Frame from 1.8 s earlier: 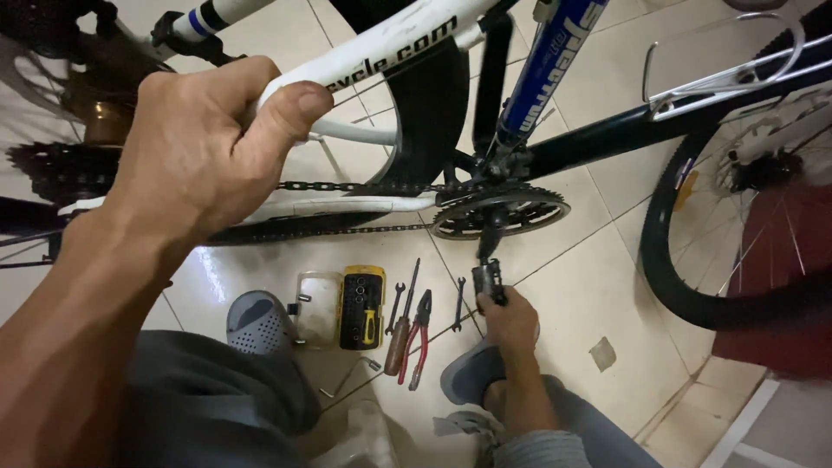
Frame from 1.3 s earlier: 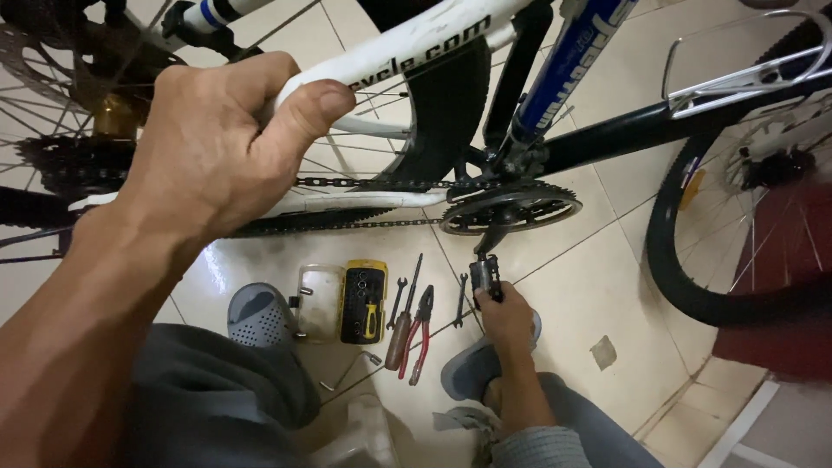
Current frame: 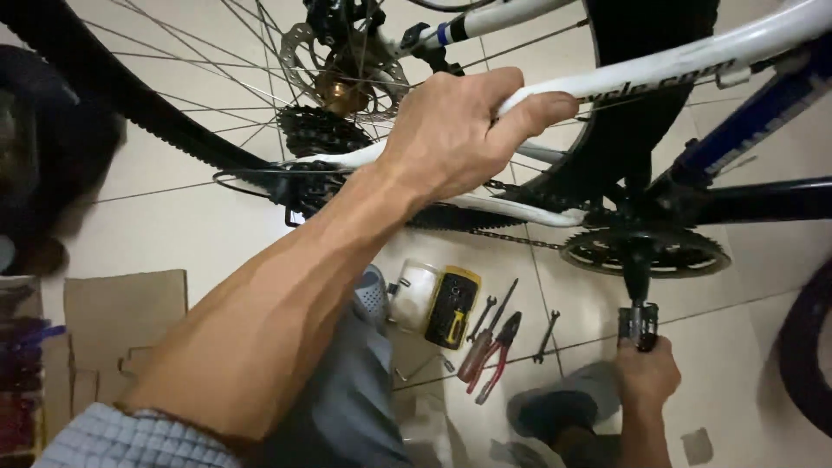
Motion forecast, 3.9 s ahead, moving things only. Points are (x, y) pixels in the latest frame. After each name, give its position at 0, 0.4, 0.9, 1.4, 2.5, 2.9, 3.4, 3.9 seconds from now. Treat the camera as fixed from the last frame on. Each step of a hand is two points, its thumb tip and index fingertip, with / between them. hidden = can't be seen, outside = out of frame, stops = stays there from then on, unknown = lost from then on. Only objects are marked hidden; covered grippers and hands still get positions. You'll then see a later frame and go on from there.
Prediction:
black bicycle pedal and crank: (638, 325) (636, 324) (633, 319) (636, 321) (669, 342) stops
white, blue and black bicycle: (670, 198) (683, 196) (635, 159) (687, 180) (718, 209) stops
left hand: (563, 101)/(501, 135) (560, 99)/(490, 133) (566, 100)/(483, 141) (565, 99)/(489, 140) (680, 214)/(662, 201) (683, 216)/(666, 204) (659, 212)/(656, 203) (665, 211)/(665, 203)
right hand: (627, 340)/(640, 345) (629, 339)/(637, 345) (624, 335)/(636, 339) (629, 336)/(640, 339) (730, 162)/(733, 161) (721, 176)/(728, 179) (729, 172)/(732, 170) (720, 160)/(727, 154)

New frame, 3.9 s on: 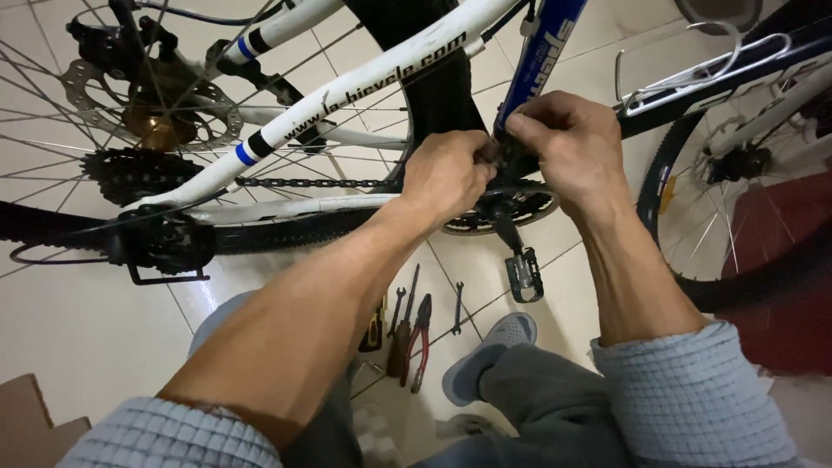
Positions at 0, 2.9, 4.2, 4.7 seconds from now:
red-handled pliers: (419, 337) (416, 336) (539, 280) (579, 159)
left hand: (487, 168)/(488, 161) (506, 130)/(499, 137) (506, 122)/(500, 114) (497, 120)/(490, 113)
right hand: (505, 115)/(512, 109) (429, 348)/(417, 355) (528, 305)/(526, 291) (624, 212)/(611, 163)

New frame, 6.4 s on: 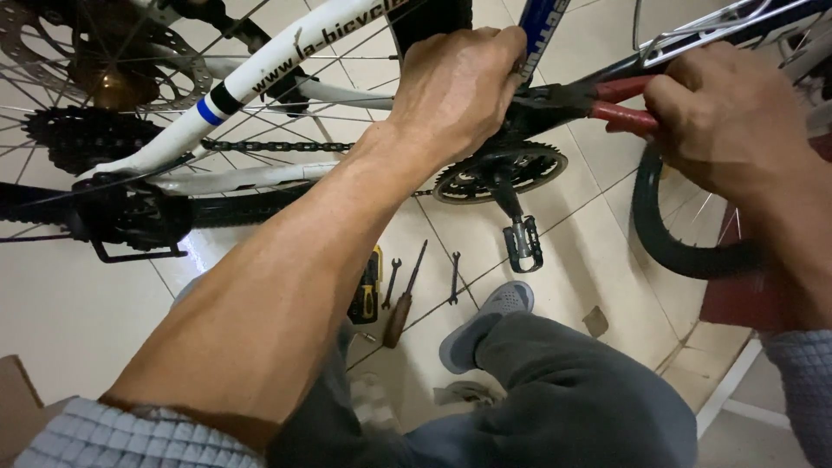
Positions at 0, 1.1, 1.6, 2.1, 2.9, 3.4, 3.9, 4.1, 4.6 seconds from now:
left hand: (513, 72)/(503, 67) (509, 69)/(497, 64) (505, 71)/(493, 67) (506, 70)/(494, 70) (513, 71)/(498, 63) (480, 110)/(469, 122) (493, 116)/(499, 115) (484, 115)/(496, 119) (462, 151)/(460, 133)
right hand: (636, 123)/(651, 88) (647, 101)/(639, 60) (662, 126)/(620, 67) (648, 125)/(640, 78) (640, 134)/(631, 97) (640, 131)/(631, 91) (643, 126)/(631, 92) (643, 132)/(630, 97) (639, 138)/(626, 104)

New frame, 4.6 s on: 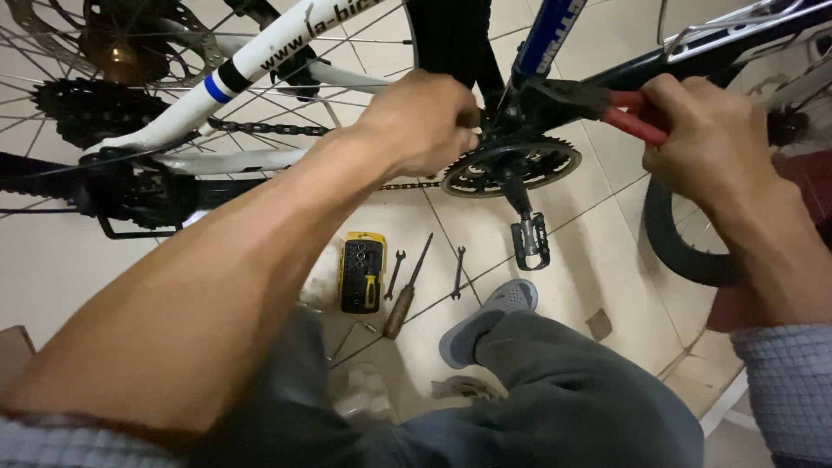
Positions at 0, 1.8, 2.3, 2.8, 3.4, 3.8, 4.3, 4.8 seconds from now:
red-handled pliers: (606, 107) (633, 128) (635, 120) (636, 112) (614, 112) (604, 111) stops
L-shaped socket wrench: hidden (356, 319) (356, 319) (368, 330) (444, 280) (467, 191) (485, 148) (486, 158)
left hand: (474, 141)/(473, 123) (330, 309)/(328, 315) (347, 334)/(338, 335) (362, 348)/(365, 340) (461, 254)/(467, 256) (469, 151)/(472, 155) (490, 118)/(497, 133) (489, 114)/(491, 126)
right hand: (658, 137)/(648, 100) (664, 153)/(654, 106) unknown

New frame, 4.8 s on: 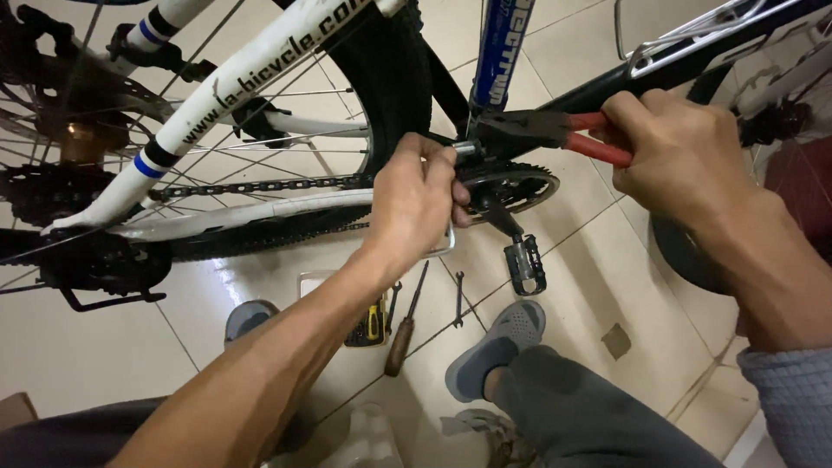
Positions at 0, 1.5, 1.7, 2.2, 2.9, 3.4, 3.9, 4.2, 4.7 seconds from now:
L-shaped socket wrench: (450, 195) (445, 190) (441, 191) (448, 173) (455, 190) (458, 174) (457, 191) (460, 182) (452, 193)
left hand: (447, 153)/(451, 164) (457, 158)/(451, 163) (461, 162)/(443, 162) (459, 157)/(457, 150) (453, 147)/(463, 158) (460, 149)/(445, 169) (466, 148)/(464, 160) (462, 155)/(457, 162) (465, 149)/(458, 160)

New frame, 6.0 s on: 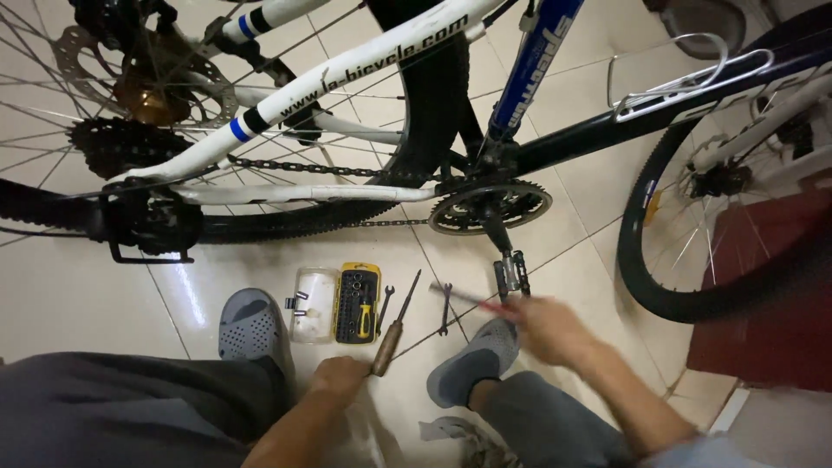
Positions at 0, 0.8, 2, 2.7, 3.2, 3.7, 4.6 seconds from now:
red-handled pliers: (491, 308) (414, 329) (438, 342) stops
left hand: (357, 380)/(367, 379) (532, 129)/(506, 134) (475, 132)/(468, 140) (471, 143)/(465, 146) (467, 181)/(468, 195) (480, 144)/(475, 154) (509, 155)/(525, 127)
right hand: (521, 323)/(504, 315) (407, 356)/(416, 358) (483, 207)/(489, 196) (500, 182)/(522, 166) (496, 163)/(520, 152) (498, 163)/(522, 144) (502, 157)/(506, 143)

